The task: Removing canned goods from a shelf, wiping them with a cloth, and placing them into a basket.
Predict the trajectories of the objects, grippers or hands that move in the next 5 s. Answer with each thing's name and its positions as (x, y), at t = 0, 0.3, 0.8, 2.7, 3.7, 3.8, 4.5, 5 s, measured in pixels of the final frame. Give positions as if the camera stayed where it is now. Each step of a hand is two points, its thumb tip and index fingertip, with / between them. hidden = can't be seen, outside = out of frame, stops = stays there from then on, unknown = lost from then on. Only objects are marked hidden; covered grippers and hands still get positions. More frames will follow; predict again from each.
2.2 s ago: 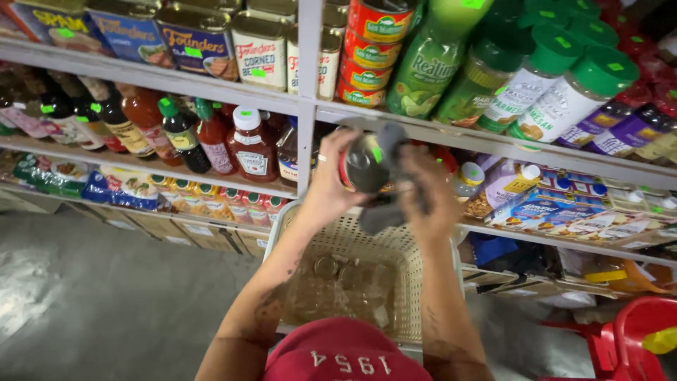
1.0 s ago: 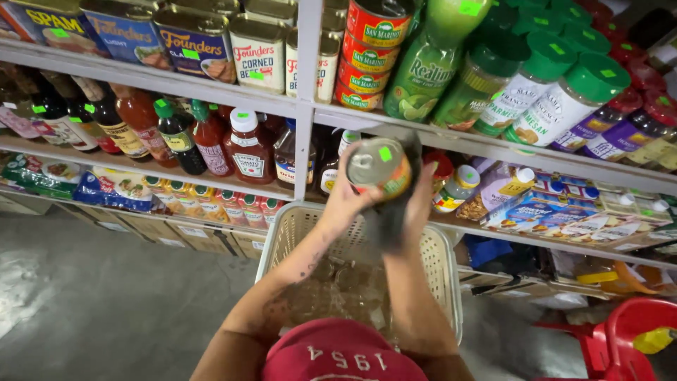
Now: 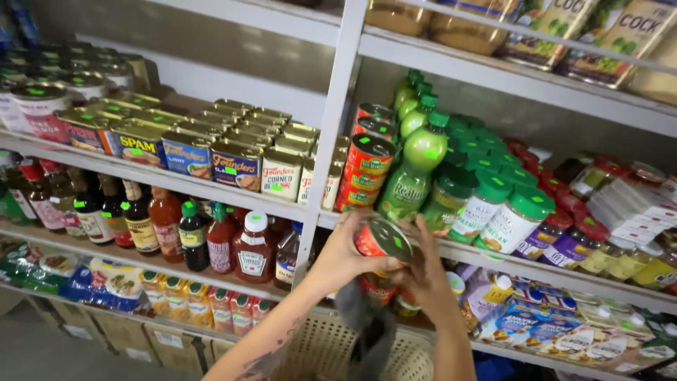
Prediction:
red-labeled tuna can: (383, 242) (381, 140) (383, 94) hidden hidden hidden hidden hidden
red-labeled tuna can: hidden hidden hidden hidden hidden hidden (313, 327) (308, 307)
dark gray cloth: (367, 323) hidden hidden hidden outside outside (372, 336) (327, 299)
left hand: (394, 258)/(379, 215) (400, 151)/(376, 117) (372, 76)/(366, 85) (378, 235)/(379, 220) outside/(283, 367) outside/(285, 359) (295, 302)/(320, 310) (305, 283)/(325, 298)
right hand: (393, 273)/(414, 222) (403, 160)/(399, 144) (392, 84)/(388, 91) (370, 259)/(370, 255) outside outside (374, 350)/(375, 357) (312, 326)/(313, 323)

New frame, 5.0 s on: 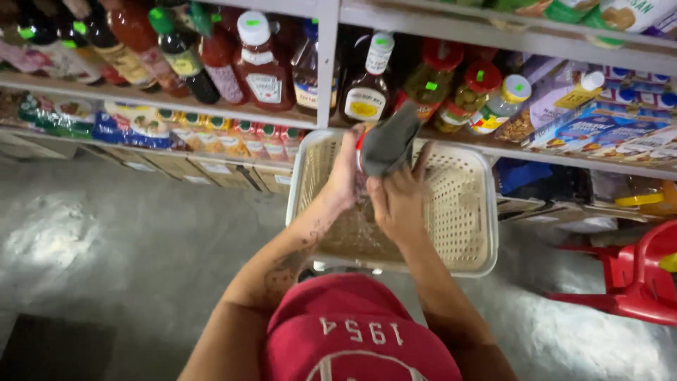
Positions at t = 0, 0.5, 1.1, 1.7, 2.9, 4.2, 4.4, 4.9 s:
red-labeled tuna can: (366, 151) (385, 135) (453, 140) (463, 133) (407, 118) (410, 113) (407, 103) (403, 106)
dark gray cloth: (390, 143) (429, 149) (469, 154) (453, 170) (471, 166) (440, 137) (416, 170) (439, 115)
left hand: (362, 126)/(384, 138) (360, 112)/(384, 114) (446, 129)/(457, 118) (480, 155)/(455, 113) (397, 106)/(384, 112) (430, 135)/(408, 92) (417, 110)/(398, 86) (415, 120)/(394, 89)
right hand: (375, 174)/(374, 168) (434, 190)/(431, 178) (475, 129)/(488, 102) (493, 118)/(494, 104) (499, 112)/(502, 106) (447, 132)/(439, 123) (427, 156)/(416, 147) (443, 124)/(435, 117)

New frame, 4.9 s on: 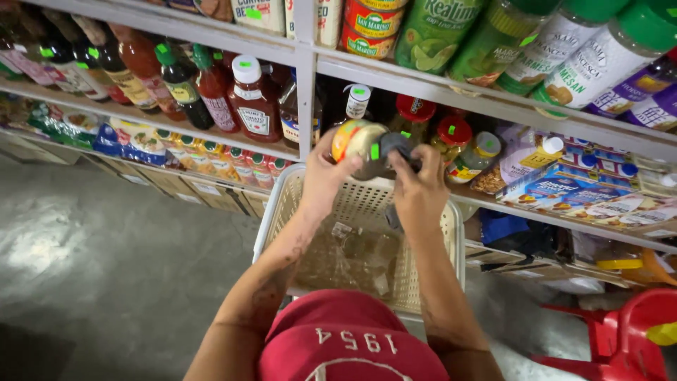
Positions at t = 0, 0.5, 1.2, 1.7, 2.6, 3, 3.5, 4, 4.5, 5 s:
red-labeled tuna can: (360, 147) (368, 156) (384, 160) (396, 178) (385, 169) (385, 167) (373, 170) (369, 156) (374, 180) (378, 169)
dark gray cloth: (397, 159) (411, 160) (409, 161) (368, 176) (393, 168) (384, 213) (396, 189) (387, 213) (392, 184) (382, 198)
left hand: (367, 160)/(355, 131) (341, 143)/(350, 135) (391, 177)/(368, 124) (405, 202)/(399, 139) (385, 147)/(392, 149) (400, 210)/(387, 121) (388, 204)/(379, 141) (387, 195)/(369, 126) (375, 195)/(375, 145) (367, 155)/(390, 138)
right hand: (400, 167)/(392, 160) (412, 167)/(436, 145) (412, 162)/(393, 156) (422, 164)/(404, 147) (420, 143)/(413, 120) (402, 158)/(390, 150) (400, 164)/(406, 145) (403, 167)/(399, 168) (396, 166)/(398, 159) (385, 184)/(387, 179)

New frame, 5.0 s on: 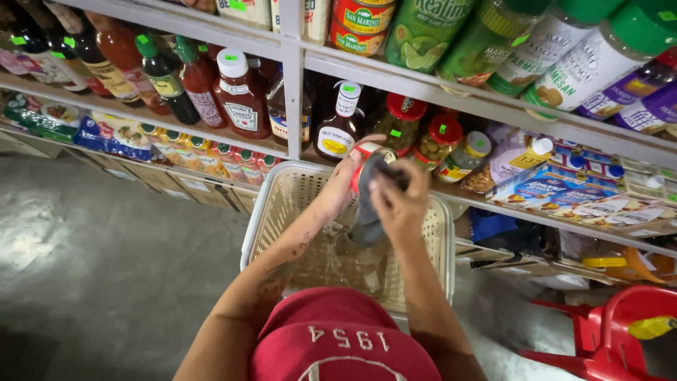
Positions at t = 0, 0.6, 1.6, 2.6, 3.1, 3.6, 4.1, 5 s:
red-labeled tuna can: (369, 166) (365, 174) (376, 176) (363, 162) (366, 169) (362, 168) (413, 179) (381, 152)
dark gray cloth: (373, 196) (384, 181) (403, 166) (352, 211) (355, 227) (360, 163) (429, 152) (416, 195)
left hand: (358, 152)/(382, 135) (360, 149)/(380, 143) (373, 168)/(374, 144) (353, 174)/(346, 141) (373, 212)/(360, 138) (360, 154)/(362, 146) (406, 167)/(421, 163) (397, 187)/(366, 124)
right hand: (376, 182)/(378, 177) (388, 174)/(388, 171) (418, 169)/(400, 153) (396, 159)/(378, 151) (397, 188)/(413, 185) (354, 188)/(356, 157) (443, 166)/(464, 149) (420, 170)/(419, 166)

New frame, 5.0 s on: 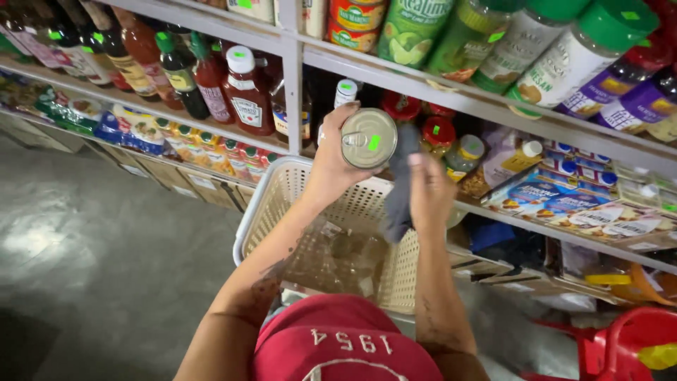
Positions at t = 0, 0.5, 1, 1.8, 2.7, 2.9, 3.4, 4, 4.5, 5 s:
red-labeled tuna can: (368, 139) (341, 142) (339, 129) (355, 148) (364, 143) (365, 158) (354, 155) (359, 150) (362, 151) (349, 159)
dark gray cloth: (403, 185) (378, 134) (377, 143) (374, 132) (344, 214) (393, 145) (392, 158) (361, 187) (354, 195) (375, 156)
left hand: (382, 173)/(354, 111) (353, 159)/(344, 104) (352, 153)/(335, 99) (362, 161)/(345, 121) (379, 185)/(353, 116) (371, 199)/(358, 130) (331, 141)/(357, 149) (362, 172)/(341, 115) (370, 190)/(352, 116) (357, 187)/(343, 109)
right hand: (407, 160)/(407, 157) (376, 150)/(367, 138) (376, 160)/(369, 149) (395, 134)/(406, 103) (394, 155)/(376, 145) (402, 142)/(378, 135) (407, 146)/(412, 132) (396, 133)/(393, 122) (379, 135)/(372, 125) (371, 139)/(396, 136)

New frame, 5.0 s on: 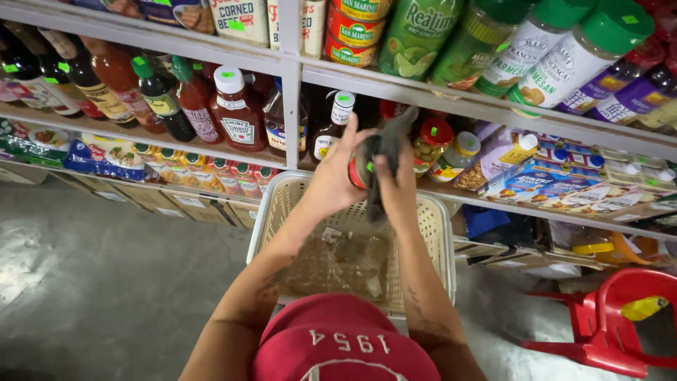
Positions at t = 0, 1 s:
red-labeled tuna can: (365, 164) outside
left hand: (375, 191)/(354, 114) outside
right hand: (385, 141)/(405, 134) outside

